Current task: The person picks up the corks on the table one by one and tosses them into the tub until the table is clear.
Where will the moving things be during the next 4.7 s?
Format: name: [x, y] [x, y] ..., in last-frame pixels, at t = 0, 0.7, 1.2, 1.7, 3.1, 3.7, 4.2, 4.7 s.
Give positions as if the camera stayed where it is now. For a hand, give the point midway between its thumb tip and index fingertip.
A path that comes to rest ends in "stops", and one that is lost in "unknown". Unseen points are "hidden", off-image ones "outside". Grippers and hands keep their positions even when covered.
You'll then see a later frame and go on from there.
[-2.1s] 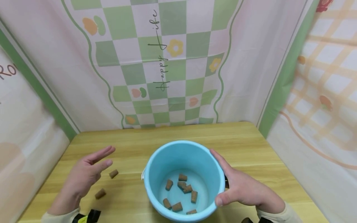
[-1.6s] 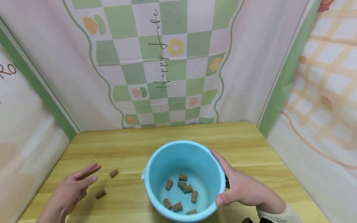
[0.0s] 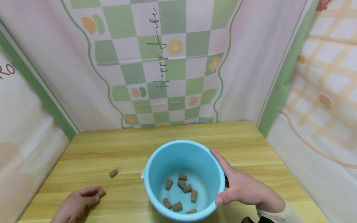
brown cork: [102, 193] [103, 193] [103, 184] [115, 168] [151, 155] [171, 172] [174, 192] [174, 192]
left hand: [108, 193] [110, 192] [111, 184] [120, 167] [156, 154] [163, 153] [160, 153] [148, 149]

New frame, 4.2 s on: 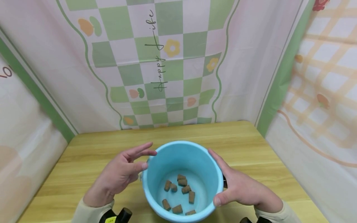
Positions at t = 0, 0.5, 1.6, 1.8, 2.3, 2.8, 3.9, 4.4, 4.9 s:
left hand: [158, 154] [146, 151] [106, 157] [110, 161] [112, 167] [118, 167] [122, 174] [121, 176] [123, 170]

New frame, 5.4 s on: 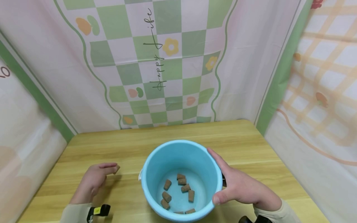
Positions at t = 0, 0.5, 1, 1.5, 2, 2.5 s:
brown cork: [117, 169] [120, 162] [131, 157] [147, 157] [156, 161] [171, 180]
left hand: [125, 165] [128, 159] [139, 153] [155, 154] [164, 159] [161, 155]

